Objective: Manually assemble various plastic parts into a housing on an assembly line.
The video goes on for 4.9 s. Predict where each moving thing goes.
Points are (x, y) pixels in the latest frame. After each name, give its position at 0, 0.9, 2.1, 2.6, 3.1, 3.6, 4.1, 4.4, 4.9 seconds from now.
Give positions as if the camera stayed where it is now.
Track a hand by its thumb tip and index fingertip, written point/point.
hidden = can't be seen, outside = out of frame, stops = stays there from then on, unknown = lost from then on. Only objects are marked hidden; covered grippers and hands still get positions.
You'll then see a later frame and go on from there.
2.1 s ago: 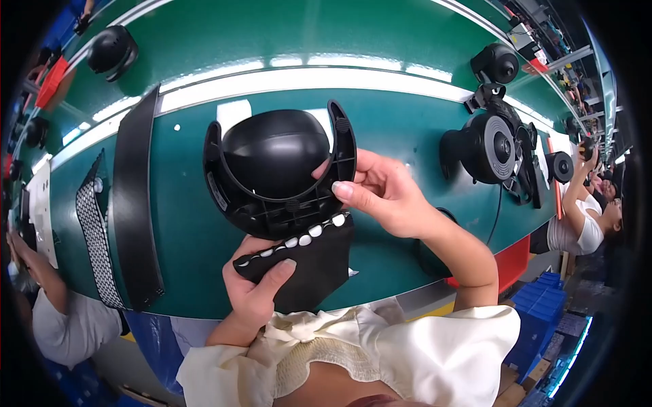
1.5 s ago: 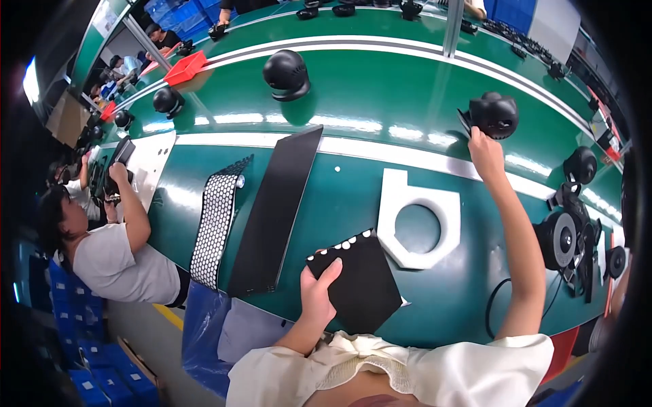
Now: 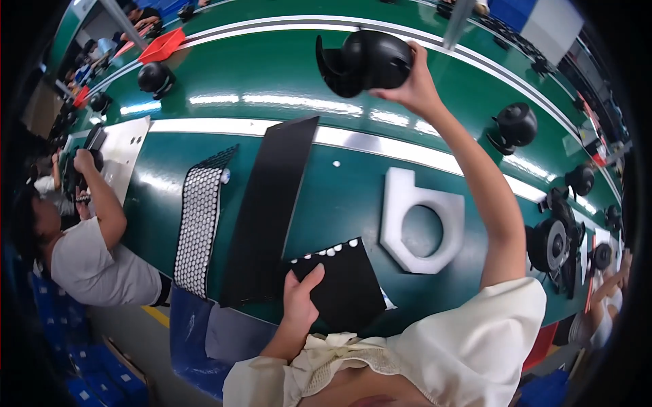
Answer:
black round fan housing with crescent base: (367, 63) (442, 228) (435, 227) (435, 227) (435, 227) (429, 224) (430, 223) (439, 227) (430, 225)
black sheet of adhesive rubber pads: (341, 283) (416, 303) (421, 293) (425, 296) (407, 279) (421, 286) (415, 287) (424, 284) (414, 285)
left hand: (320, 268)/(319, 253) (413, 298)/(390, 246) (407, 293)/(397, 284) (423, 302)/(415, 290) (409, 284)/(400, 275) (419, 293)/(411, 289) (417, 292)/(410, 286) (418, 291)/(412, 283) (403, 282)/(391, 282)
right hand: (375, 91)/(405, 42) (475, 258)/(492, 247) (456, 288)/(462, 274) (442, 291)/(457, 274) (423, 277)/(437, 253) (434, 234)/(456, 192) (437, 246)/(428, 226) (503, 229)/(501, 224) (486, 237)/(488, 228)

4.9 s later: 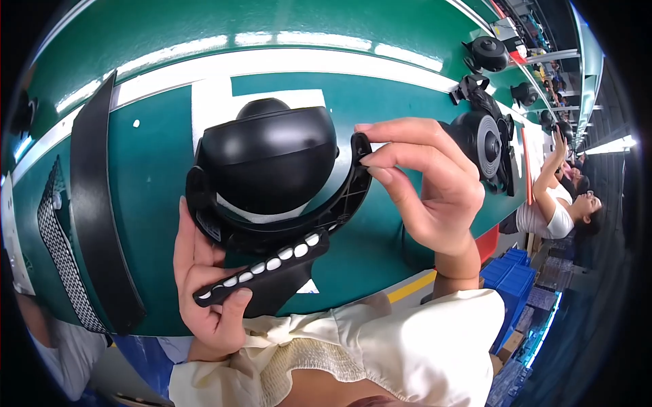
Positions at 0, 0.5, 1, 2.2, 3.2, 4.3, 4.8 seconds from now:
black round fan housing with crescent base: (270, 168) (272, 167) (287, 181) (254, 221) (238, 224) (251, 214) (279, 198)
black sheet of adhesive rubber pads: (267, 277) (265, 276) (270, 292) (327, 353) (329, 316) (321, 307) (342, 298)
left hand: (242, 285)/(234, 279) (239, 286)/(231, 281) (245, 304)/(232, 284) (317, 334)/(319, 313) (312, 324)/(315, 317) (303, 315)/(306, 303) (330, 311)/(332, 296)
right hand: (376, 168)/(376, 157) (384, 177)/(377, 151) (369, 119)/(346, 133) (305, 354)/(283, 358) (300, 253)/(276, 221) (288, 226)/(275, 126) (354, 223)/(349, 221)

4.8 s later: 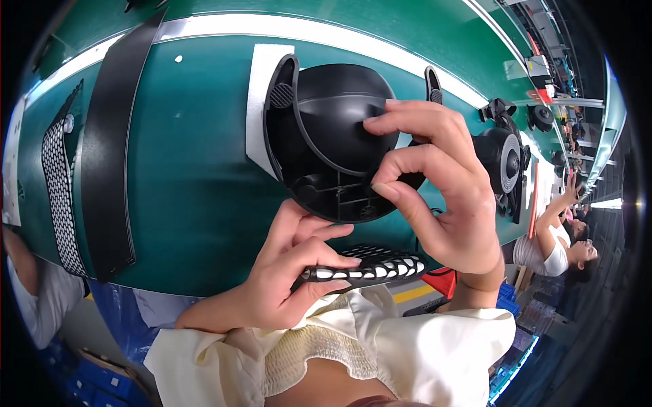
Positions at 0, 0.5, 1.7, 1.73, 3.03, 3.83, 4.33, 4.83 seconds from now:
black sheet of adhesive rubber pads: (365, 268) (364, 265) (357, 253) (357, 253) (352, 268) (349, 257) (354, 280) (351, 282)
left hand: (348, 281)/(355, 263) (343, 276)/(351, 259) (332, 267)/(341, 248) (330, 267)/(339, 247) (333, 266)/(344, 254) (340, 251)/(325, 242) (332, 305)/(325, 288) (323, 301)/(321, 288)
right hand: (396, 186)/(396, 179) (396, 185)/(394, 181) (389, 191)/(372, 175) (389, 190)/(372, 174) (377, 291)/(368, 266) (377, 280)/(378, 256) (385, 215)/(396, 175) (385, 219)/(387, 210)

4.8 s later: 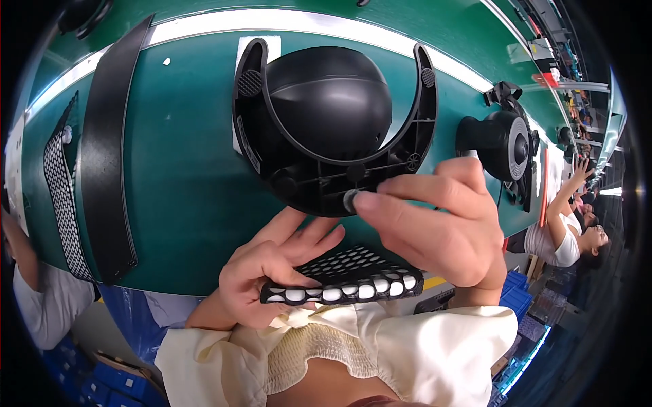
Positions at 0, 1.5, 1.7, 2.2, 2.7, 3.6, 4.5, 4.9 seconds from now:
black round fan housing with crescent base: (328, 122) (324, 122) (324, 120) (320, 122) (324, 127) outside outside outside
black round fan housing with crescent base: (84, 14) (84, 14) (84, 14) (84, 14) (84, 14) (84, 14) hidden (315, 114)
black sheet of adhesive rubber pads: (344, 281) (374, 244) (373, 243) (368, 242) (352, 242) (299, 243) (298, 246) (280, 252)
left hand: (316, 300)/(312, 287) (344, 269)/(326, 258) (343, 267)/(323, 255) (340, 273)/(304, 248) (326, 254)/(305, 249) (264, 237)/(237, 236) (264, 230)/(248, 211) (245, 275)/(238, 249)
right hand: (381, 212)/(377, 202) (431, 169)/(433, 157) (432, 166)/(430, 151) (437, 162)/(425, 156) (398, 182)/(395, 156) (357, 3)/(374, 6) unknown

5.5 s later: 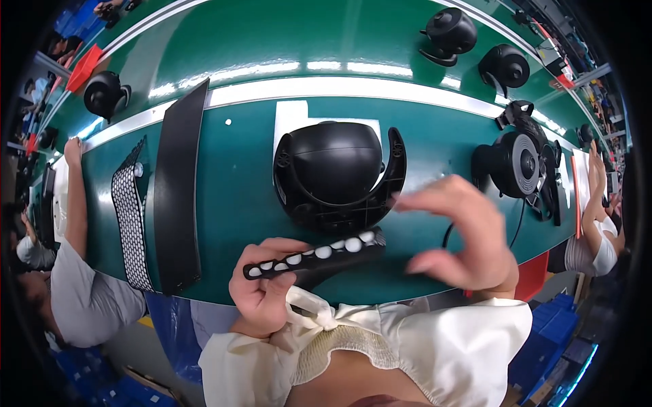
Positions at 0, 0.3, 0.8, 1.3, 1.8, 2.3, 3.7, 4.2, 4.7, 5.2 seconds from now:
black round fan housing with crescent base: (334, 171) (334, 171) (334, 171) (334, 171) (304, 172) (298, 167) (328, 171) (337, 169) stops
black sheet of adhesive rubber pads: (318, 258) (312, 261) (322, 260) (320, 256) (322, 250) (310, 250) (306, 251) (321, 249) (332, 274) (317, 267)
left hand: (286, 275)/(279, 259) (319, 273)/(276, 234) (316, 269)/(298, 251) (319, 261)/(303, 240) (314, 258)/(296, 254) (312, 258)/(293, 251) (290, 250)/(283, 247) (306, 258)/(299, 244) (329, 269)/(321, 256) (327, 268)/(315, 258)
right hand: (402, 260)/(405, 203) (360, 264)/(358, 228) (387, 253)/(382, 241) (362, 268)/(347, 268) (309, 160)/(306, 105) (304, 176)/(281, 171) (401, 162)/(397, 148) (406, 174)/(418, 140) (368, 270)/(364, 251) (359, 284)/(340, 263)

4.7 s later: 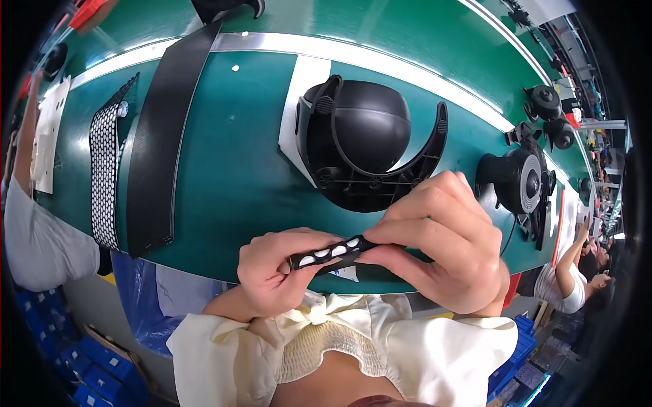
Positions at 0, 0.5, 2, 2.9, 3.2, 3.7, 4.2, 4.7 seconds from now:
black round fan housing with crescent base: (362, 137) (362, 137) (354, 132) (344, 127) (358, 129) stops
black sheet of adhesive rubber pads: (334, 254) (317, 243) (347, 241) (339, 231) (351, 244) (367, 241) (359, 245) (366, 250)
left hand: (327, 247)/(322, 231) (325, 246)/(313, 231) (329, 256)/(334, 246) (312, 238)/(311, 232) (324, 256)/(317, 219) (334, 246)/(336, 230) (347, 254)/(351, 239) (342, 268)/(357, 263)
right hand: (377, 254)/(382, 231) (366, 269)/(356, 242) (411, 174)/(411, 162) (389, 165)/(409, 147) (438, 233)/(450, 189) (384, 258)/(396, 228) (367, 265)/(382, 253) (395, 208)/(419, 159)

